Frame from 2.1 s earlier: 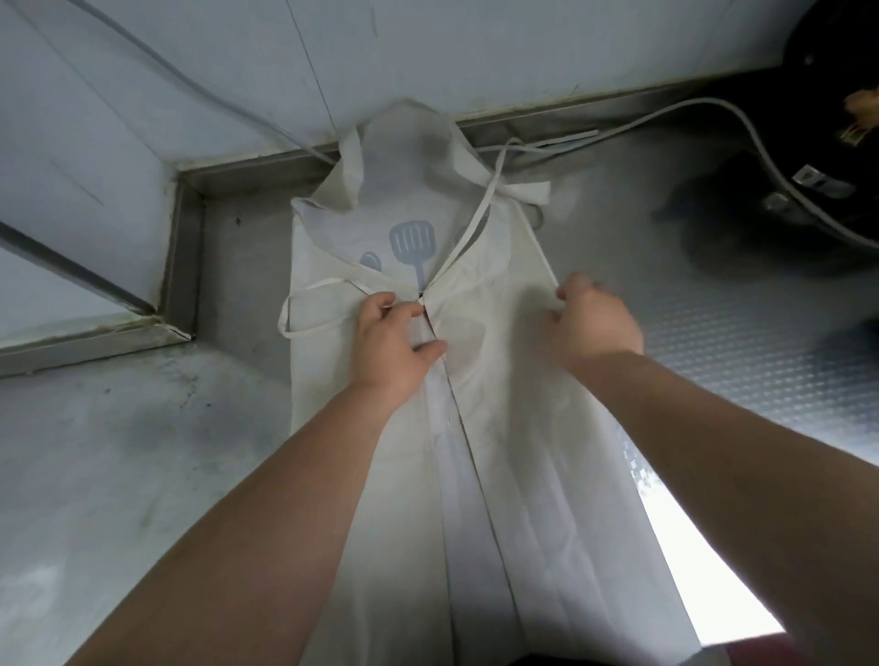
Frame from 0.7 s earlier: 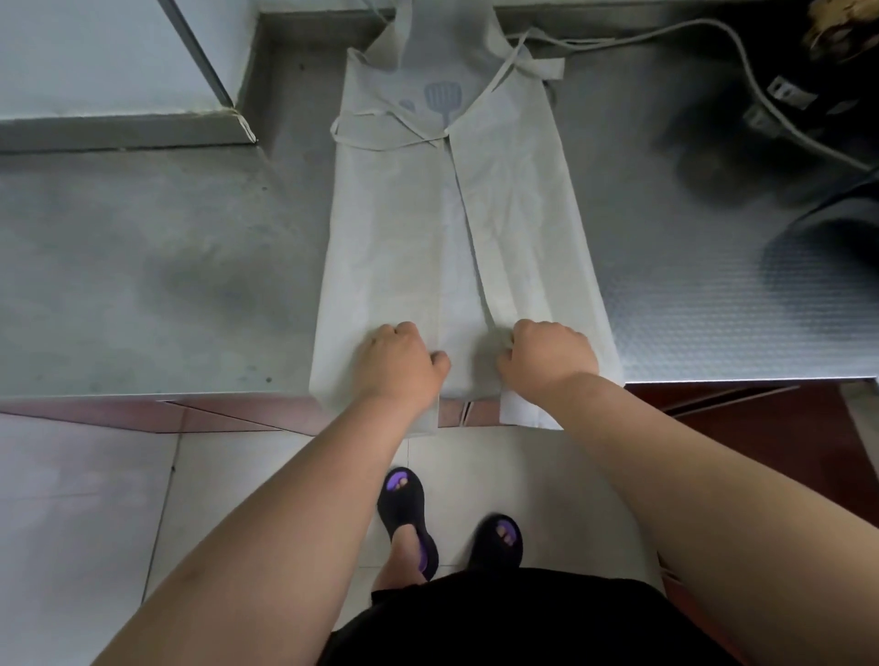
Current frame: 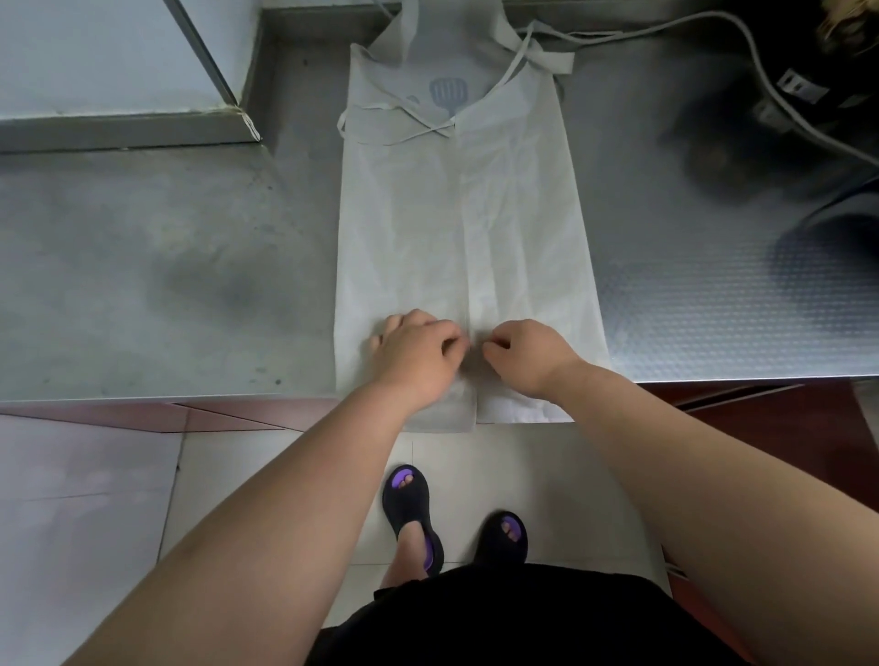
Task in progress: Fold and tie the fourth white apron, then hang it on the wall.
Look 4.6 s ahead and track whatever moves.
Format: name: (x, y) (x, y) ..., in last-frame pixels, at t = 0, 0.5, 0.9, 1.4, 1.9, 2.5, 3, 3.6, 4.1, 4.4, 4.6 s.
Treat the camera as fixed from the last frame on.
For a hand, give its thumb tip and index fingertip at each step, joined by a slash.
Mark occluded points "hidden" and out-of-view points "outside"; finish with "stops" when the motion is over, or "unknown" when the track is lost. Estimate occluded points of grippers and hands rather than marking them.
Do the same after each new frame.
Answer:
white apron with spatula print: (463, 227) (460, 210) (454, 193) (457, 208) (470, 221) (472, 221) (460, 222) stops
left hand: (462, 333)/(465, 337) (439, 327)/(434, 285) (442, 310)/(426, 261) (442, 370)/(444, 349) (530, 328)/(563, 306) (477, 340)/(478, 320) (394, 432)/(403, 382) (439, 403)/(438, 396) (432, 438)/(445, 391) (406, 407)/(434, 381) (411, 390)/(432, 383)
right hand: (489, 346)/(497, 366) (478, 328)/(490, 283) (476, 299)/(483, 271) (564, 324)/(556, 306) (599, 357)/(607, 386) (555, 378)/(560, 365) (513, 396)/(499, 348) (496, 391)/(485, 372) (491, 414)/(480, 364) (539, 418)/(507, 378) (517, 390)/(505, 378)

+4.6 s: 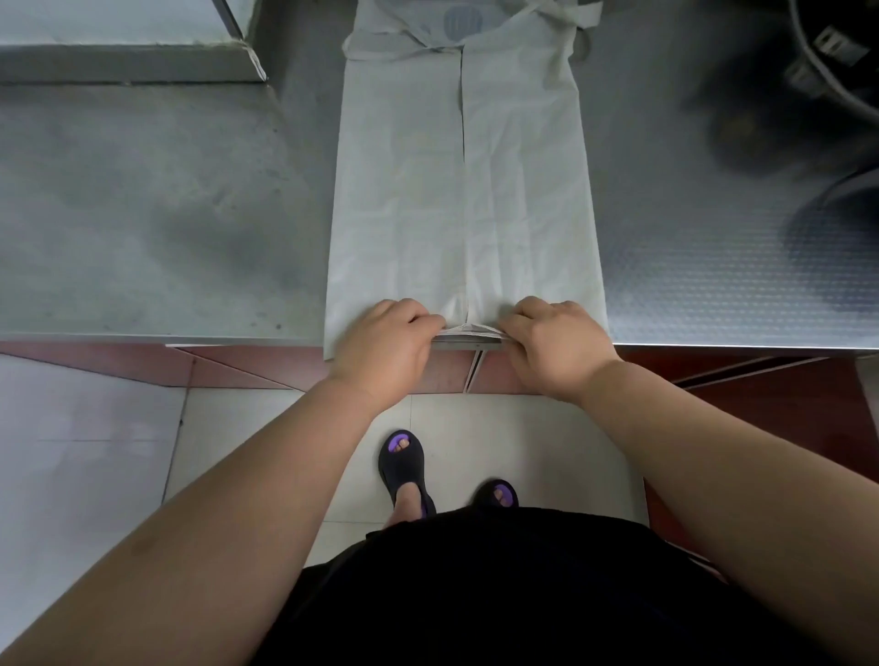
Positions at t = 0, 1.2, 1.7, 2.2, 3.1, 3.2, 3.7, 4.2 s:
white apron with spatula print: (464, 165) (464, 146) (470, 153) (467, 160) (457, 147) (458, 149) (462, 141) (462, 124)
left hand: (411, 338)/(432, 333) (454, 292)/(454, 287) (477, 288)/(450, 278) (404, 312)/(426, 299) (342, 280)/(319, 320) (336, 285)/(325, 295) (431, 319)/(422, 279) (369, 255)/(372, 259)
right hand: (517, 344)/(505, 333) (542, 298)/(533, 282) (604, 287)/(610, 262) (447, 293)/(475, 284) (446, 294)/(475, 282) (448, 292)/(475, 282) (499, 299)/(493, 286) (548, 266)/(550, 270)

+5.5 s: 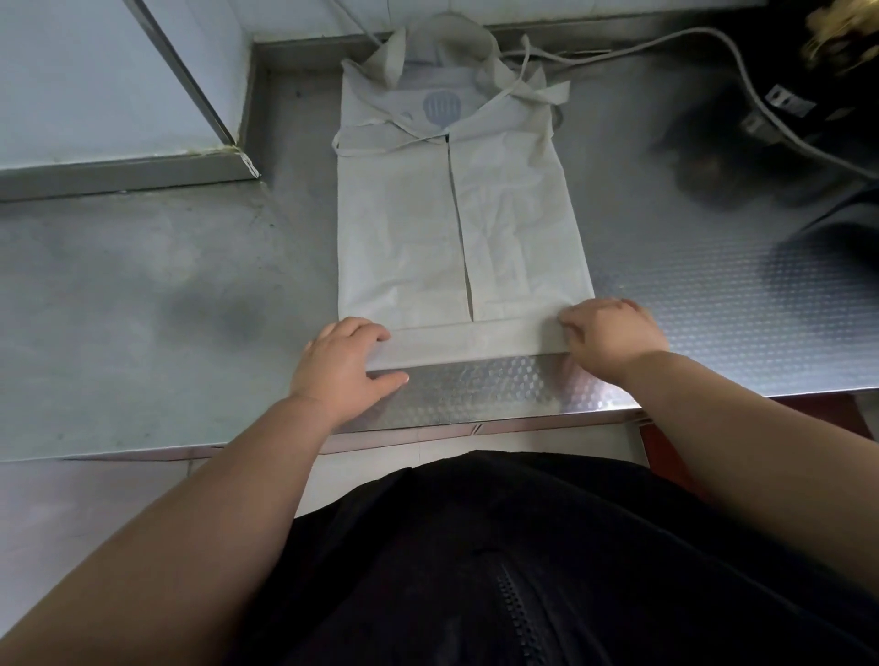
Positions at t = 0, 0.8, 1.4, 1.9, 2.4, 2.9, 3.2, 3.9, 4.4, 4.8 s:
white apron with spatula print: (456, 213) (458, 191) (454, 184) (454, 171) (450, 170) (451, 170) (451, 166) (448, 148) (447, 146) (448, 135)
left hand: (409, 373)/(391, 331) (364, 304)/(363, 303) (351, 303)/(363, 288) (363, 301)/(369, 286) (347, 264)/(332, 266) (385, 303)/(375, 267) (392, 291)/(376, 259) (354, 224)/(345, 230) (399, 249)/(378, 235) (368, 226)/(369, 219)
right hand: (570, 331)/(564, 327) (572, 303)/(572, 299) (576, 281)/(563, 275) (552, 260)/(570, 251) (558, 251)/(577, 230) (539, 262)/(541, 243) (537, 260)/(537, 241) (560, 213)/(581, 186) (526, 242)/(529, 203) (529, 218)/(550, 194)

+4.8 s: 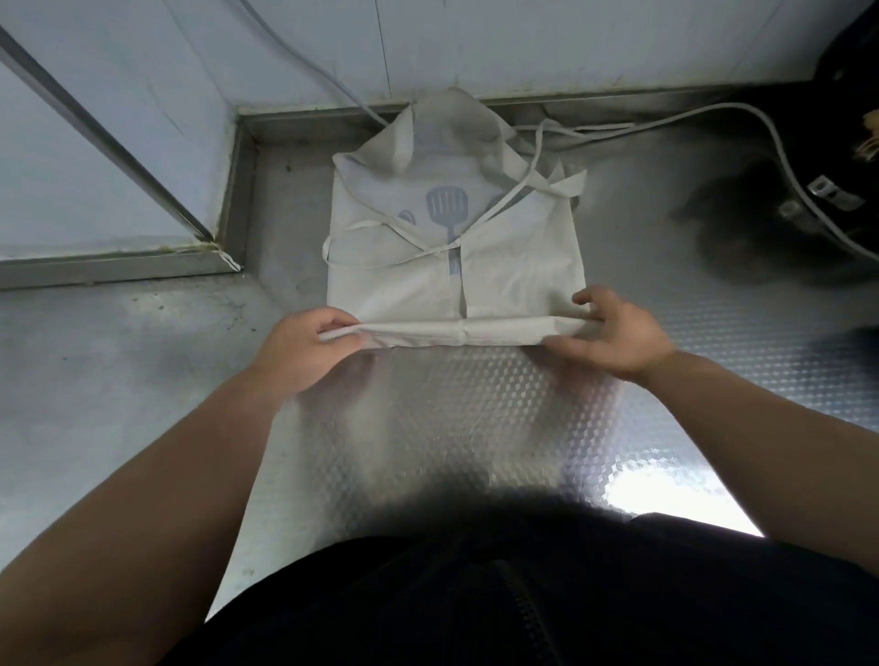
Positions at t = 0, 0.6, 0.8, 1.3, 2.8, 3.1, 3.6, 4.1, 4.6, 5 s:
white apron with spatula print: (453, 240) (454, 322) (449, 330) (449, 330) (443, 327) (443, 321) (441, 322) (453, 321) (440, 313) (443, 319)
left hand: (362, 338)/(363, 331) (334, 403)/(324, 395) (325, 421)/(325, 402) (361, 441)/(358, 447) (218, 351)/(223, 349) (304, 339)/(214, 320) (405, 388)/(400, 354) (428, 399)/(414, 378) (359, 390)/(357, 386) (330, 353)/(319, 368)
right hand: (544, 337)/(567, 301) (578, 382)/(588, 375) (565, 394)/(577, 402) (578, 391)/(591, 391) (487, 387)/(502, 334) (486, 384)/(483, 283) (586, 333)/(591, 324) (532, 415)/(512, 360) (538, 377)/(542, 354) (559, 346)/(583, 332)

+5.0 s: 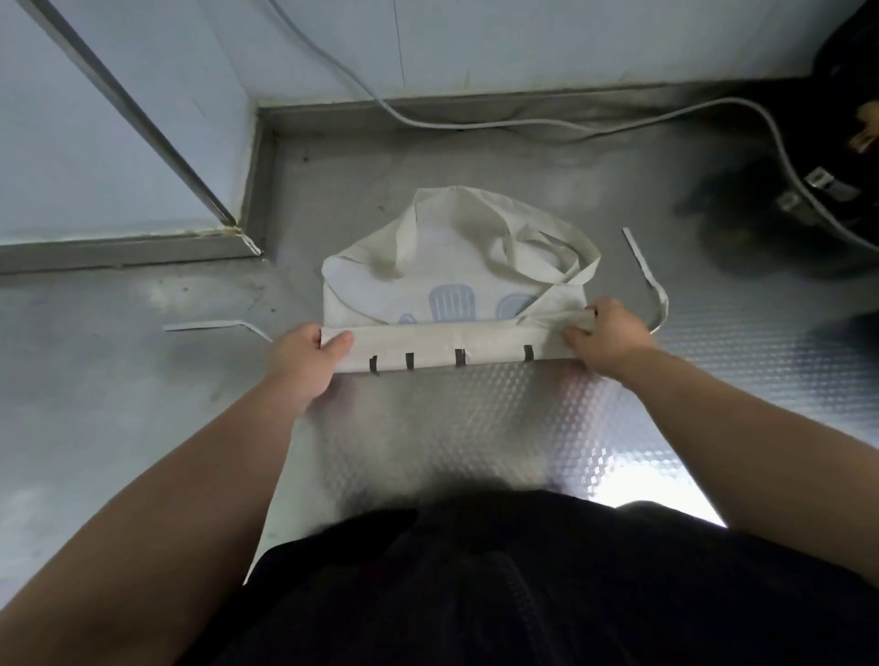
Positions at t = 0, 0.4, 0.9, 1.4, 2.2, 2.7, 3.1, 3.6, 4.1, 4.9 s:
white apron with spatula print: (455, 299) (458, 298) (472, 354) (473, 355) (484, 351) (473, 322) (474, 328) (470, 326) (470, 330) (471, 310)
left hand: (347, 331)/(336, 345) (400, 353)/(395, 338) (413, 412)/(403, 412) (441, 346)/(433, 301) (459, 248)/(436, 239) (391, 128)/(393, 107) (373, 222)/(375, 204) (444, 367)/(443, 358) (458, 447)/(446, 404) (453, 402)/(441, 352)
right hand: (565, 326)/(588, 314) (538, 344)/(527, 309) (553, 380)/(558, 381) (543, 294)/(562, 274) (553, 210)/(556, 225) (545, 152)/(534, 152) (548, 207)/(558, 169) (534, 362)/(541, 372) (507, 413)/(534, 409) (509, 391)/(518, 342)

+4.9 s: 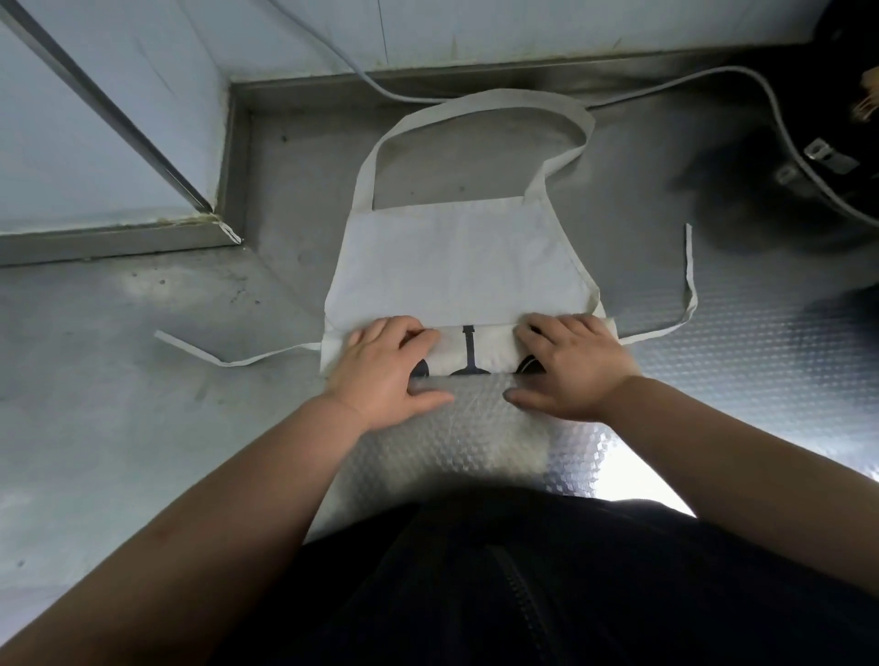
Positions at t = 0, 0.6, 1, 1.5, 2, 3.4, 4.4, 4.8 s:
white apron with spatula print: (464, 295) (453, 273) (445, 274) (463, 314) (459, 324) (446, 308) (484, 303) (471, 306)
left hand: (448, 391)/(435, 340) (418, 287)/(403, 294) (449, 341)/(422, 289) (411, 326)/(413, 319) (433, 363)/(416, 304) (344, 309)/(301, 358) (409, 323)/(420, 305) (402, 324)/(420, 306)
right hand: (506, 378)/(513, 327) (502, 282)/(532, 275) (501, 313)/(510, 290) (528, 321)/(540, 306) (505, 356)/(516, 286) (472, 321)/(472, 284) (534, 281)/(574, 317) (535, 277)/(552, 269)

